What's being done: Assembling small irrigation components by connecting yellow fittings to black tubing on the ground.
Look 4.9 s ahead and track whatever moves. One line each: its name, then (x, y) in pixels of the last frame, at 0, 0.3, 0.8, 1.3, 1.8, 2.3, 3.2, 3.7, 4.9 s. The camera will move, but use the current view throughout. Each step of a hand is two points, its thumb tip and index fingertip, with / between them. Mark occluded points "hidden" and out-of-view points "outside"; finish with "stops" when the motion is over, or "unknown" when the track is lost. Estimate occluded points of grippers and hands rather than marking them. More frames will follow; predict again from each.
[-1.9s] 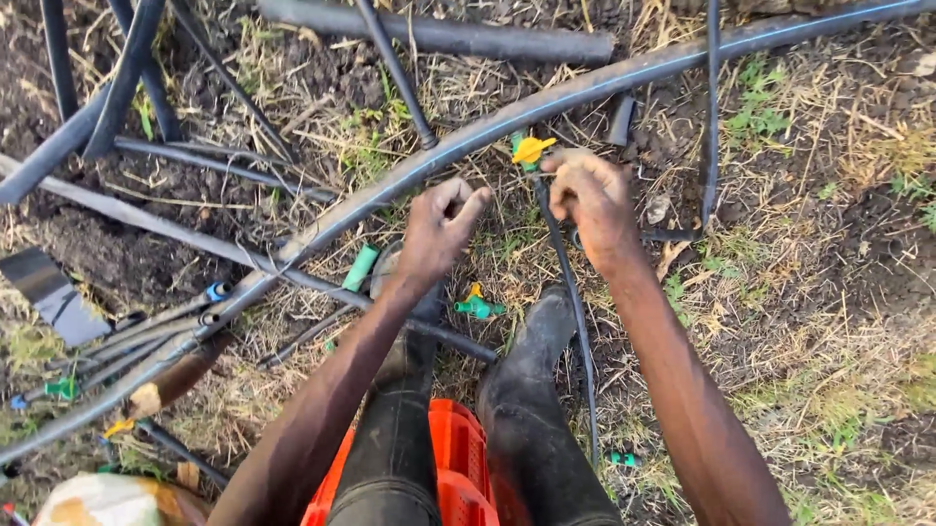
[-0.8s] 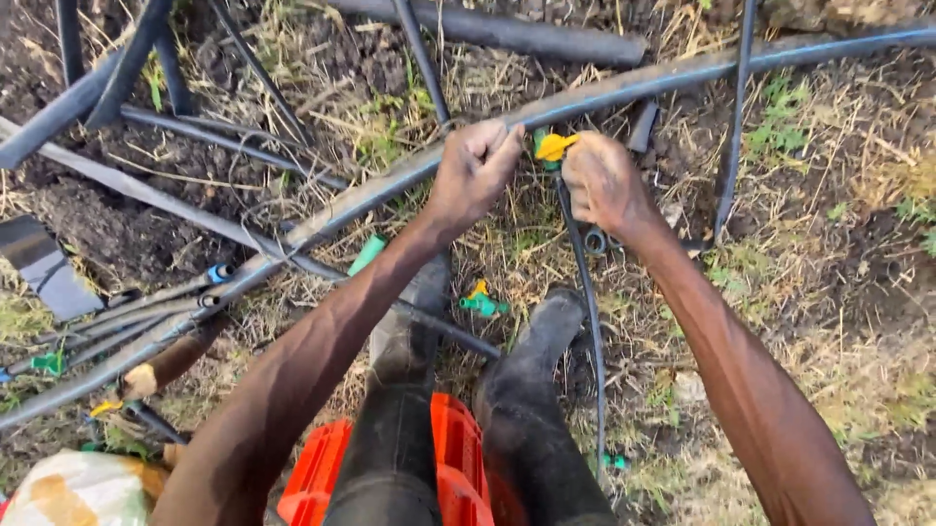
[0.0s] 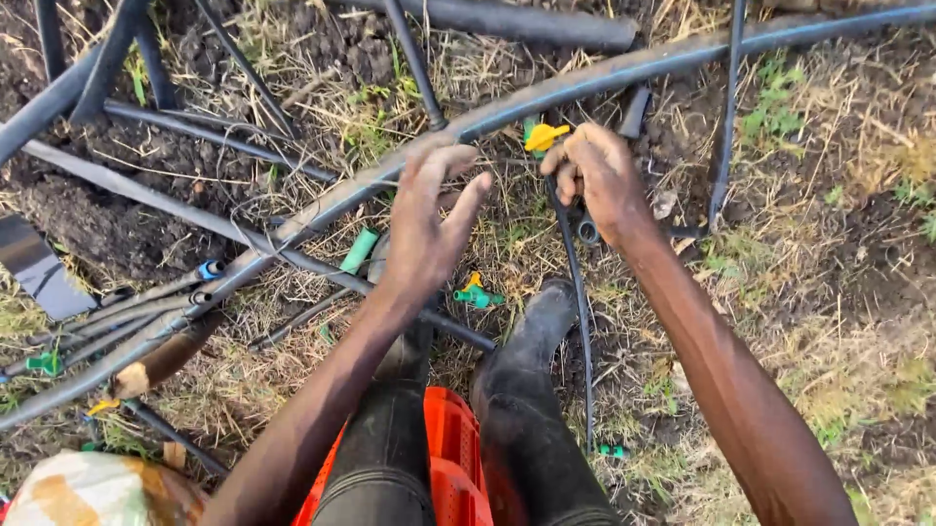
thin dark rubber tie strip: hidden hidden (547, 161) (550, 164) (543, 166) (541, 165) (542, 161) (546, 168) (571, 155)
left hand: (480, 180)/(470, 161) (495, 220)/(494, 208) (541, 165)/(536, 162) (549, 173)/(553, 167) (530, 178)/(537, 173) (530, 189)/(548, 187) (532, 174)/(543, 158) (547, 183)/(542, 186) (504, 166)/(512, 153)
right hand: (570, 145)/(563, 161) (576, 148)/(569, 168) (567, 170)/(569, 194) (550, 193)/(557, 201) (539, 202)/(548, 197) (540, 207)/(556, 197) (548, 166)/(544, 174) (560, 168)/(559, 173) (637, 138)/(632, 154)

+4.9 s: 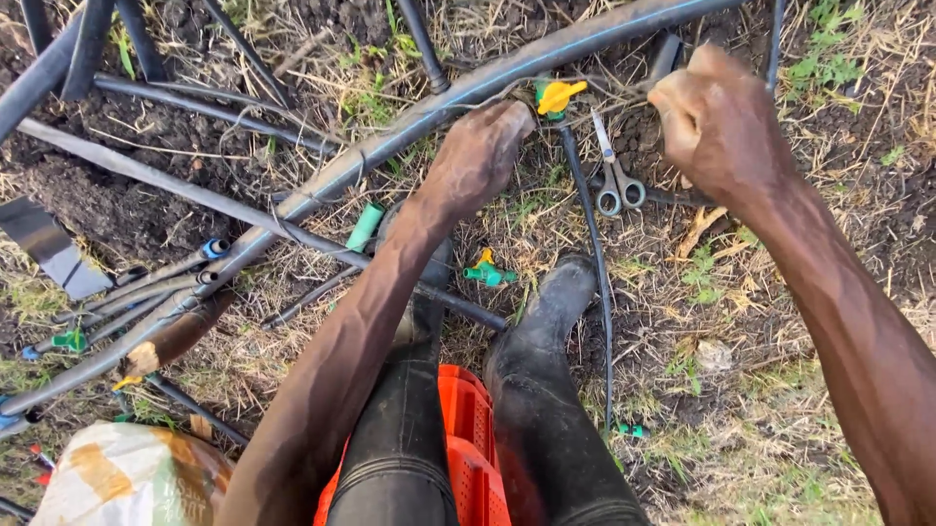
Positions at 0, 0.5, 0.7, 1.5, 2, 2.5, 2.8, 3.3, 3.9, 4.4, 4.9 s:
grey-handled scissors: (611, 168) (611, 168) (611, 168) (611, 168) (611, 168) (611, 168) (611, 168) (618, 180) (611, 202) (564, 209) (570, 192)
thin dark rubber tie strip: (592, 113) (568, 119) (571, 126) (573, 124) (561, 123) (568, 131) (568, 131) (568, 131) (574, 128) (568, 126) (563, 125)
left hand: (516, 126)/(525, 112) (541, 133)/(528, 152) (545, 129)/(549, 148) (542, 133)/(545, 128) (543, 132)/(537, 148) (536, 156)/(554, 148) (507, 161)/(526, 161) (473, 228)/(475, 232) (567, 133)/(572, 139) (569, 133)/(566, 132) (555, 127)/(549, 133)
right hand: (668, 89)/(662, 108) (623, 67)/(606, 83) (642, 36)/(624, 92) (643, 16)/(636, 80) (597, 32)/(611, 102) (482, 308)/(463, 276) (631, 207)/(641, 199) (615, 211)/(626, 196) (635, 229)/(604, 224) (559, 249)/(562, 250) (567, 241)/(574, 233)

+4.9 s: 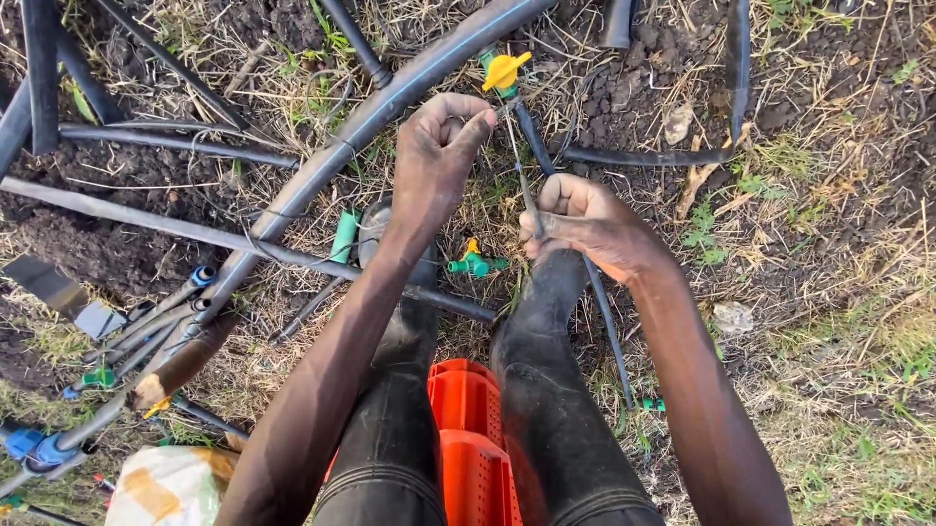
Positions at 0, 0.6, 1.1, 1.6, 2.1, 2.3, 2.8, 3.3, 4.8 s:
grey-handled scissors: (524, 178) (519, 157) (511, 147) (517, 144) (522, 143) (513, 143) (510, 141) (523, 141) (520, 148)
right hand: (527, 230)/(535, 220) (534, 202)/(549, 188) (530, 183)/(559, 167) (525, 188)/(568, 162) (527, 185)/(576, 153) (518, 186)/(566, 157) (508, 193)/(564, 161) (519, 187)/(576, 161) (507, 202)/(564, 170)

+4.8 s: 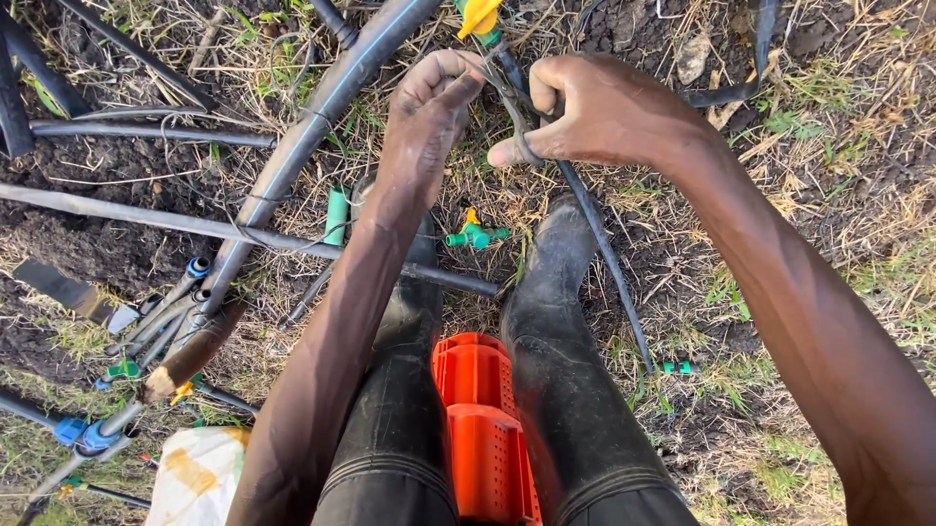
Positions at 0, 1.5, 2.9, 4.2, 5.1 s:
grey-handled scissors: (509, 99) (502, 92) (498, 92) (476, 182) (485, 178)
left hand: (475, 73)/(478, 75) (483, 80)/(489, 87) (480, 81)/(483, 86) (470, 149)/(496, 152) (478, 146)/(454, 129)
right hand: (497, 163)/(560, 121) (483, 152)/(553, 98) (474, 155)/(538, 73) (470, 231)/(489, 207) (536, 110)/(536, 134)

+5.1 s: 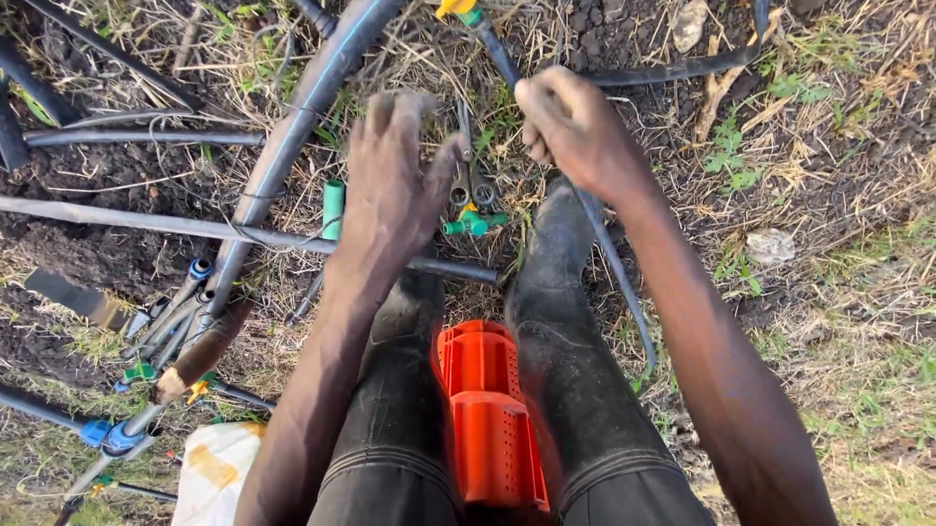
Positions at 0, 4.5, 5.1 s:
right hand: (519, 89)/(522, 114) (672, 349)/(686, 343) (691, 381)/(699, 373)

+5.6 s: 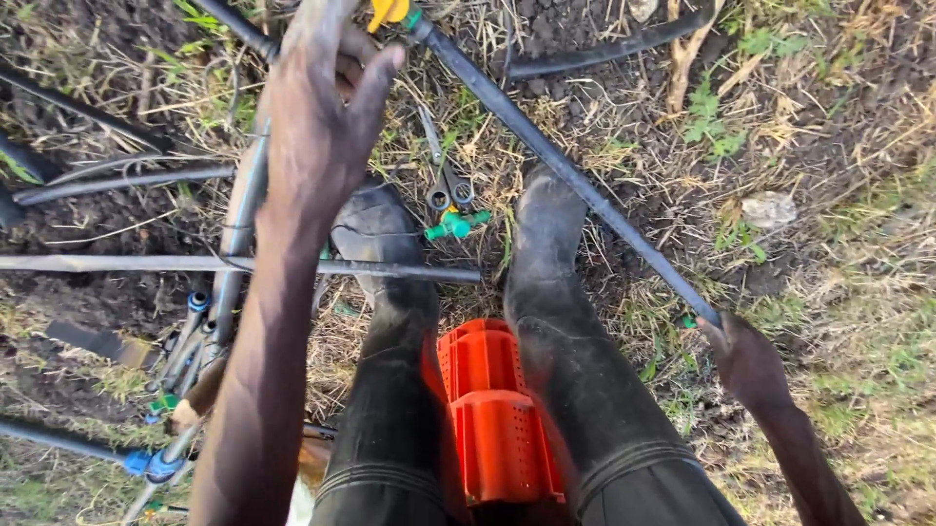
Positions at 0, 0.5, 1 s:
left hand: (394, 48)/(367, 11) (395, 278)/(403, 268) (383, 296)/(387, 262)
right hand: (707, 331)/(710, 317) (720, 348)/(728, 343) (540, 239)/(541, 241)

